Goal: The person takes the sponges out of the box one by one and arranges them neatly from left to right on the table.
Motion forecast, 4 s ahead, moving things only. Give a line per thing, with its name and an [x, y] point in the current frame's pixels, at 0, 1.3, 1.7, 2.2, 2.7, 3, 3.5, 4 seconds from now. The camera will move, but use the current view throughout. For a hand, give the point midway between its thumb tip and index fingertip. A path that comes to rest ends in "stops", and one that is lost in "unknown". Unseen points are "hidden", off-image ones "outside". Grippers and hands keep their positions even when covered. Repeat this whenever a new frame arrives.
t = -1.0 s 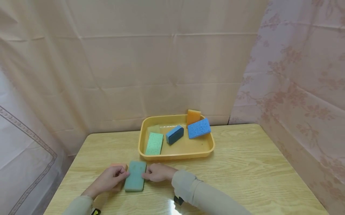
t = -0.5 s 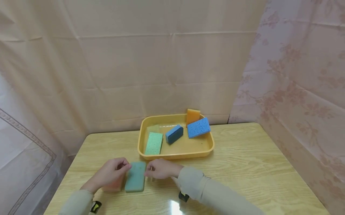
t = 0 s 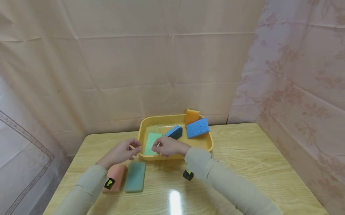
left hand: [142, 148] [149, 135] [150, 136] [150, 137] [150, 137] [150, 137] stops
right hand: [153, 150] [157, 139] [161, 137] [159, 140] [160, 139] stops

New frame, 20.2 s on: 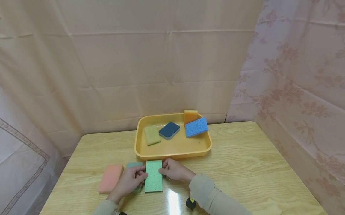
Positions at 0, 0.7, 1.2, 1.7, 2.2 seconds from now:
right hand: [162, 170] [162, 171] [162, 171] [162, 171] [162, 159]

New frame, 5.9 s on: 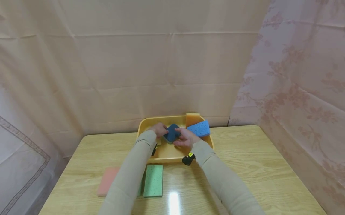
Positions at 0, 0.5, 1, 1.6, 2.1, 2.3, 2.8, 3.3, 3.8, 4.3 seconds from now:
left hand: [168, 130] [167, 133] [167, 134] [166, 135] [166, 136] [166, 136] [165, 136] [165, 137] [168, 138] [171, 136]

